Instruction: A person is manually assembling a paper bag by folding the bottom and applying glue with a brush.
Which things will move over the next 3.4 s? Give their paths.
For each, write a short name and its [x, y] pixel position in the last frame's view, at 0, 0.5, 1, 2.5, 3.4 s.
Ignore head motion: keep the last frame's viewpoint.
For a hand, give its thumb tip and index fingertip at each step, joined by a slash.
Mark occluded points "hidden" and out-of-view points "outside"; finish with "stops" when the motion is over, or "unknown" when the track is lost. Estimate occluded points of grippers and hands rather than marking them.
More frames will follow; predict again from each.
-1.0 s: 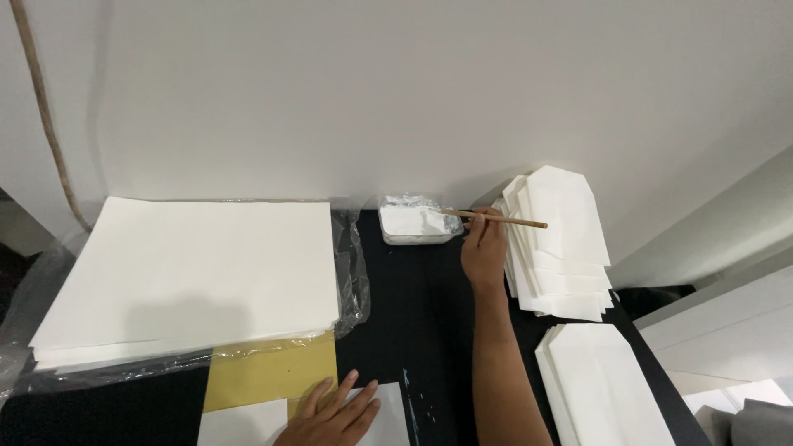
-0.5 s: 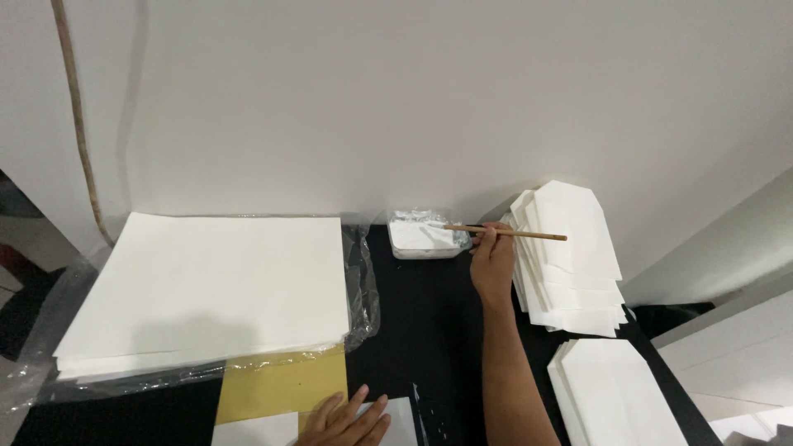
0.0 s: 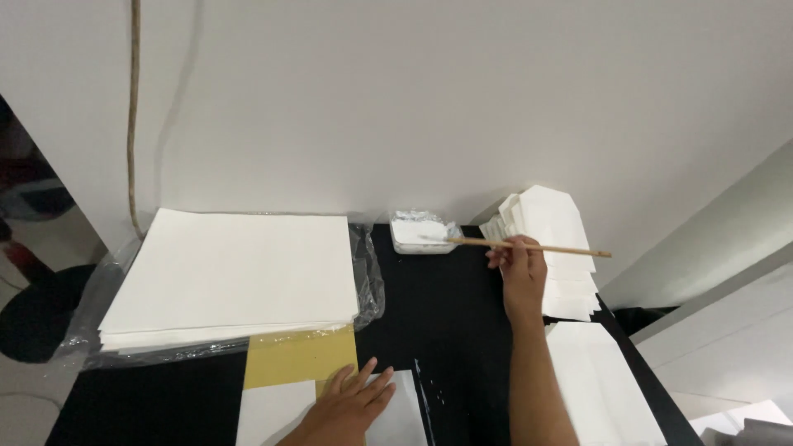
wooden glue brush: [520, 245] [580, 390] [543, 424] [509, 407] outside
right hand: [517, 240]/[507, 241] [580, 384]/[563, 384] [519, 414]/[510, 414] [475, 407]/[475, 416] outside

